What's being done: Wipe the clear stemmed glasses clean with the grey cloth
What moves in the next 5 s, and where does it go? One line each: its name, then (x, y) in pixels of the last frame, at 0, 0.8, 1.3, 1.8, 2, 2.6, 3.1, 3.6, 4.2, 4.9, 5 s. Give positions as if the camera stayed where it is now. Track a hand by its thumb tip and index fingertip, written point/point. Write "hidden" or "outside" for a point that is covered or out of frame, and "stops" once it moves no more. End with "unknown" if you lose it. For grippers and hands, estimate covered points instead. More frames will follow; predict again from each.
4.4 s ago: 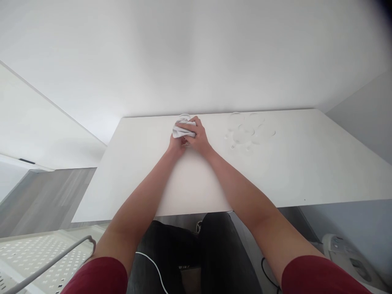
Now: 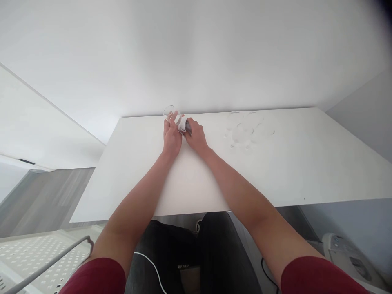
grey cloth: (184, 126) (184, 129) (182, 132) (188, 122) (191, 121) (191, 122) (190, 124) (193, 124) (193, 126) (195, 131) (196, 132)
clear stemmed glass: (173, 117) (176, 119) (174, 121) (168, 123) (173, 122) (172, 122) (172, 123) (175, 122) (167, 122) (177, 122) (179, 123)
left hand: (172, 117)/(174, 112) (167, 116)/(176, 114) (173, 118)/(176, 116) (163, 119)/(157, 113) (172, 118)/(168, 111) (170, 117)/(166, 113) (169, 119)/(170, 118) (171, 118)/(174, 115) (156, 119)/(166, 113) (182, 123)/(173, 114) (184, 124)/(175, 114)
right hand: (184, 131)/(181, 124) (178, 132)/(183, 130) (176, 131)/(179, 131) (190, 119)/(190, 118) (186, 120)/(189, 122) (187, 118)/(189, 124) (187, 124)/(190, 127) (189, 120)/(192, 126) (188, 124)/(188, 127) (180, 142)/(177, 141) (181, 143)/(178, 141)

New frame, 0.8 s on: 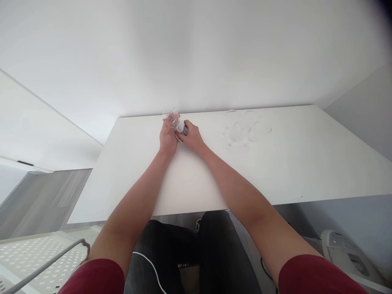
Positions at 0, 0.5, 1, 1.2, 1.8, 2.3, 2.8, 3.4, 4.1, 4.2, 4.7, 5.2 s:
grey cloth: (182, 129) (180, 131) (186, 122) (189, 121) (188, 122) (187, 124) (190, 124) (190, 125) (193, 131) (194, 131) (195, 134) (203, 131)
clear stemmed glass: (173, 119) (171, 121) (165, 123) (170, 121) (169, 122) (169, 123) (172, 122) (164, 122) (174, 122) (176, 122) (208, 116) (220, 115)
left hand: (163, 116)/(173, 114) (170, 118)/(173, 116) (160, 119)/(154, 113) (169, 117)/(165, 111) (167, 117)/(163, 113) (166, 119)/(167, 117) (168, 118)/(171, 115) (153, 119)/(163, 113) (179, 123)/(170, 114) (181, 124)/(172, 114) (173, 120)/(180, 122) (173, 118)/(181, 135)
right hand: (176, 132)/(180, 130) (173, 131)/(176, 130) (187, 118)/(187, 118) (183, 119)/(186, 121) (185, 118)/(187, 124) (185, 124)/(187, 126) (186, 120)/(190, 125) (185, 123)/(186, 127) (178, 142)/(175, 141) (179, 142)/(176, 140) (195, 136)/(200, 132) (203, 134)/(210, 130)

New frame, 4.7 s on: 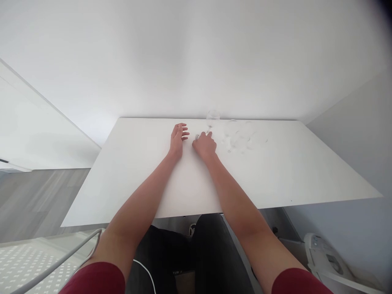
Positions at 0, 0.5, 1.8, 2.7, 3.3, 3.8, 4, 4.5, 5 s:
grey cloth: (198, 139) (205, 137) (184, 151) (261, 166) (253, 157) (250, 156) (247, 156) (229, 157) (188, 166)
clear stemmed glass: (212, 123) (223, 123) stops
left hand: (180, 124)/(186, 126) (181, 122)/(187, 139) (171, 124)/(167, 140) (208, 149)/(209, 146) (230, 155)/(224, 139) (227, 151)/(224, 139) (225, 150)/(223, 139) (202, 158)/(203, 148) (154, 173)/(161, 166)
right hand: (198, 141)/(202, 137) (205, 139)/(211, 135) (180, 151)/(186, 153) (252, 165)/(253, 166) (248, 156)/(242, 149) (245, 154)/(238, 149) (244, 154)/(238, 150) (227, 158)/(220, 153) (185, 168)/(180, 164)

